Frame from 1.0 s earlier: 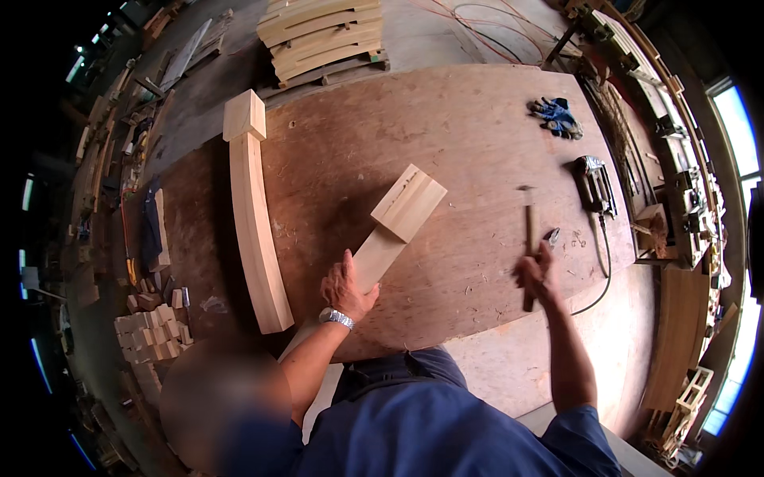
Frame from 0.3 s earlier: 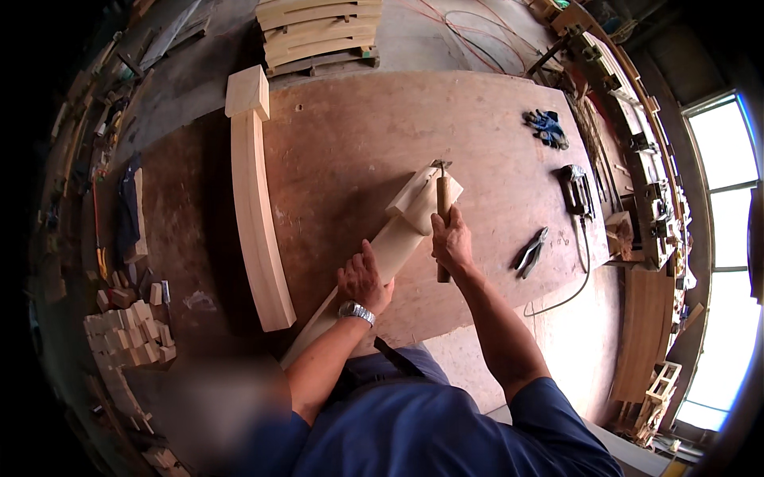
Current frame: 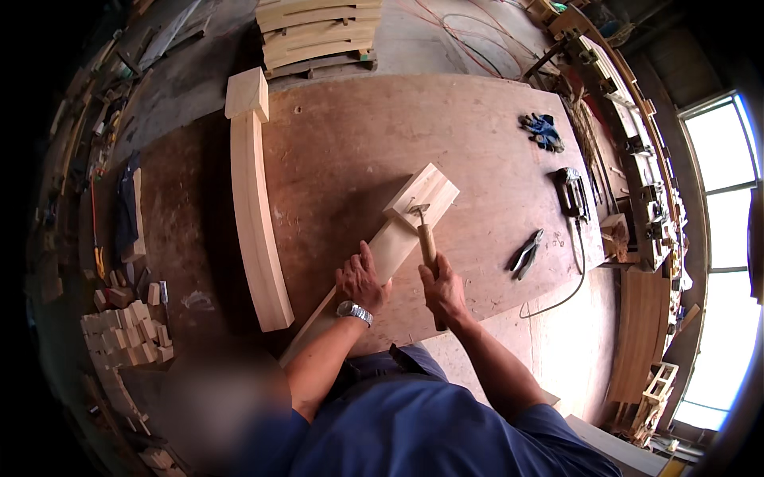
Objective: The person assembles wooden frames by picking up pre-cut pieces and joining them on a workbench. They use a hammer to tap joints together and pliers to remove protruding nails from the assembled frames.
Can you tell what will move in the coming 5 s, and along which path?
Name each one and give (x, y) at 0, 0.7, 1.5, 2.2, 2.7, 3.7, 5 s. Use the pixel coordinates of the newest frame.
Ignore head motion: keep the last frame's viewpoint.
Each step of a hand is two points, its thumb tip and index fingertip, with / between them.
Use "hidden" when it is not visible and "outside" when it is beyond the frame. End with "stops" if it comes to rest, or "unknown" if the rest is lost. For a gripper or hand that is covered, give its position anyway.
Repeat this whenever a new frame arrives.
wooden beam with block end: (378, 256) (380, 256) (388, 264) (391, 287) (388, 285) (385, 289) (380, 295)
wooden-handled hammer: (429, 253) (440, 219) (549, 283) (545, 278) stops
dark-handled pliers: (525, 254) (525, 254) (525, 254) (524, 261) (441, 307) (432, 302) (428, 298)
left hand: (386, 280)/(361, 242) (386, 279)/(363, 240) (391, 293)/(384, 255) (388, 315)/(377, 273) (380, 309)/(373, 270) (376, 315)/(368, 276) (377, 314)/(365, 277)
right hand: (424, 266)/(433, 259) (431, 232)/(439, 232) (539, 284)/(542, 285) (530, 264)/(521, 267) (443, 324)/(432, 330) (432, 309)/(413, 320) (429, 312)/(416, 318)

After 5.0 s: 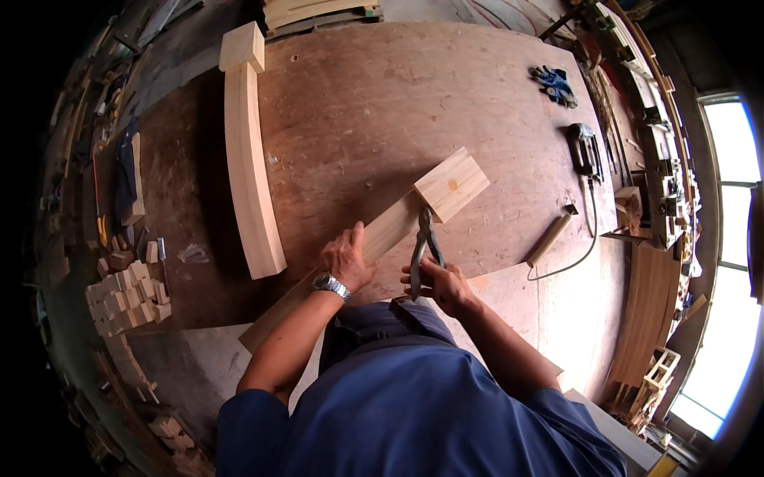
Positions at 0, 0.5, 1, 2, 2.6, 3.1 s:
dark-handled pliers: (425, 244) (401, 239) (424, 240) (466, 267) (434, 256) (423, 254)
right hand: (426, 259)/(412, 266) (399, 235)/(378, 245) (418, 247)/(406, 261) (466, 278)/(459, 287) (437, 266)/(421, 275) (424, 260)/(404, 271)

